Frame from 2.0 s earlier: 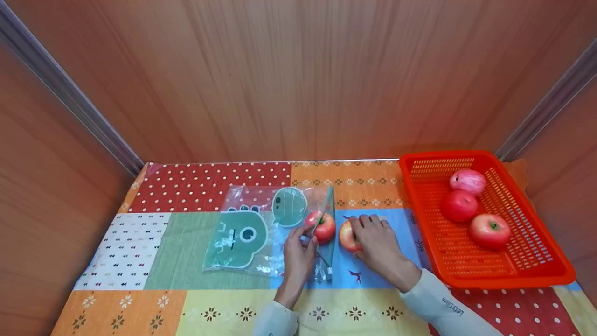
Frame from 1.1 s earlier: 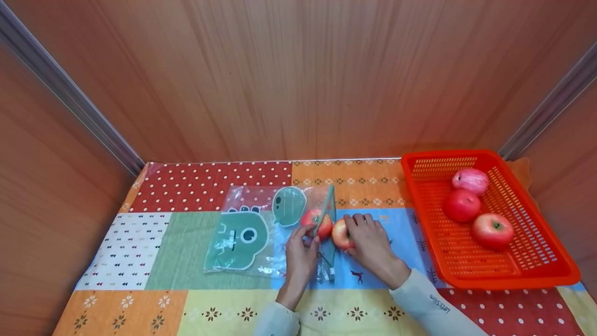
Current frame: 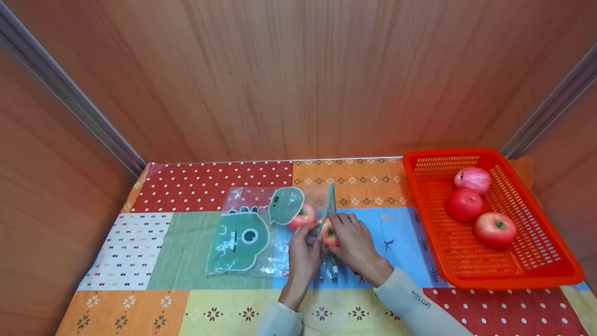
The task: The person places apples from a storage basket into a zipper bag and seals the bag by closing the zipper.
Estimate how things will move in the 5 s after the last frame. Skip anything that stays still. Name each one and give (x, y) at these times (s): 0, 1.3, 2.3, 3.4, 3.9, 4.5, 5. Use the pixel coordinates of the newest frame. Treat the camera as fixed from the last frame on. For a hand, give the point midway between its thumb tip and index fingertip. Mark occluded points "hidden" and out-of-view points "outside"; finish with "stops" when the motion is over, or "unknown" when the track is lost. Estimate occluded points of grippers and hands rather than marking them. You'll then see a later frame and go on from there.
red-yellow apple: (331, 232) (320, 227) stops
right hand: (323, 232) (318, 228) (337, 226) (370, 227) (390, 226) (422, 219) (445, 218)

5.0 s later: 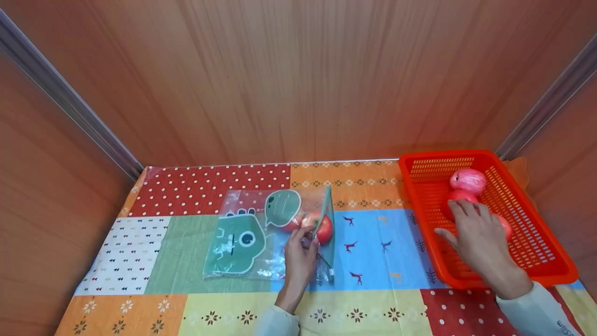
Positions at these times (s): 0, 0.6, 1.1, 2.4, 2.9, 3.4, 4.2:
red-yellow apple with green stem: (500, 229) (493, 229) (487, 229) (487, 229) (486, 229) (486, 231) (480, 228)
right hand: (441, 219) (459, 219) (473, 220) (486, 233) (482, 231) (477, 230) (474, 231)

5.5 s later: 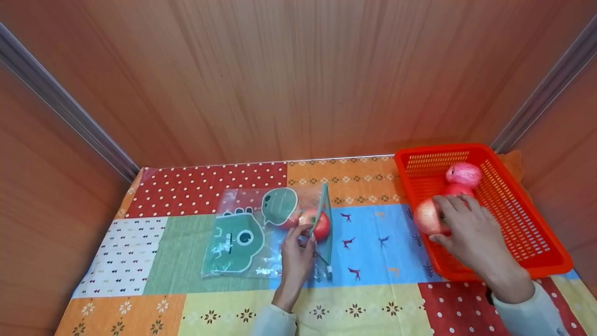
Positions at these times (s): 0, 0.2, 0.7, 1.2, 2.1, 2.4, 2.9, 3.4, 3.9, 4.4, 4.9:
red-yellow apple: (314, 225) (314, 225) (314, 225) (314, 225) (314, 225) (314, 225) (314, 225) (309, 223) (305, 221) (301, 219) (297, 218)
red-yellow apple with green stem: (433, 217) (420, 219) (383, 233) (362, 238) (348, 238) (345, 238) (340, 238) (335, 238) (330, 237) (327, 235) (326, 233)
right hand: (428, 220) (415, 223) (377, 237) (357, 241) (340, 240) (338, 240) (332, 240) (328, 239) (322, 238) (317, 235) (315, 234)

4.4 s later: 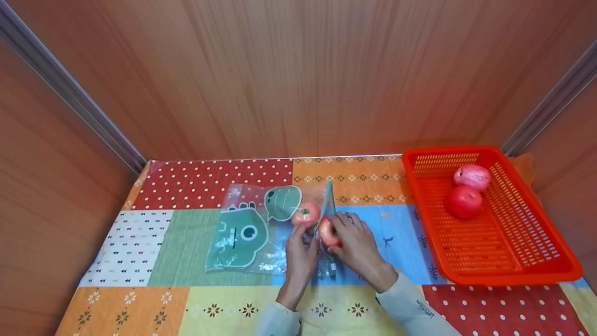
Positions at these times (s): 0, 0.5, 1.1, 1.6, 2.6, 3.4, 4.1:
red-yellow apple: (284, 207) (284, 207) (275, 201) (269, 198) stops
red-yellow apple: (306, 216) (303, 215) (298, 214) (293, 214) (288, 215) stops
red-yellow apple with green stem: (332, 232) (331, 231) (329, 229) (326, 226) (321, 226) stops
right hand: (322, 233) (320, 231) (317, 227) (313, 223) (311, 224) (345, 226) (374, 225)

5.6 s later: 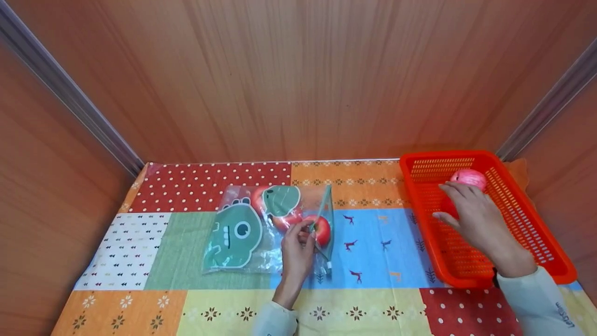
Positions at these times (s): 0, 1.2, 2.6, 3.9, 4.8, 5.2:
right hand: (434, 205) (449, 202) (448, 207) (446, 215) (450, 211) (447, 207)

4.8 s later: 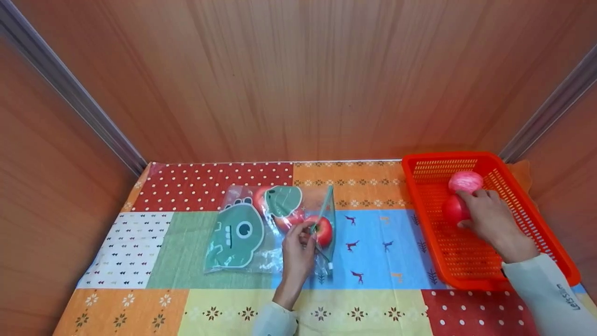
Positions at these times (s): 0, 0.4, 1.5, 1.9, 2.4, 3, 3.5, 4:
deep red apple: (457, 210) (454, 204) (415, 209) (398, 220) (377, 233) (362, 236) (356, 235) (350, 233)
right hand: (452, 212) (449, 208) (412, 213) (393, 224) (371, 238) (357, 239) (350, 237) (344, 236)

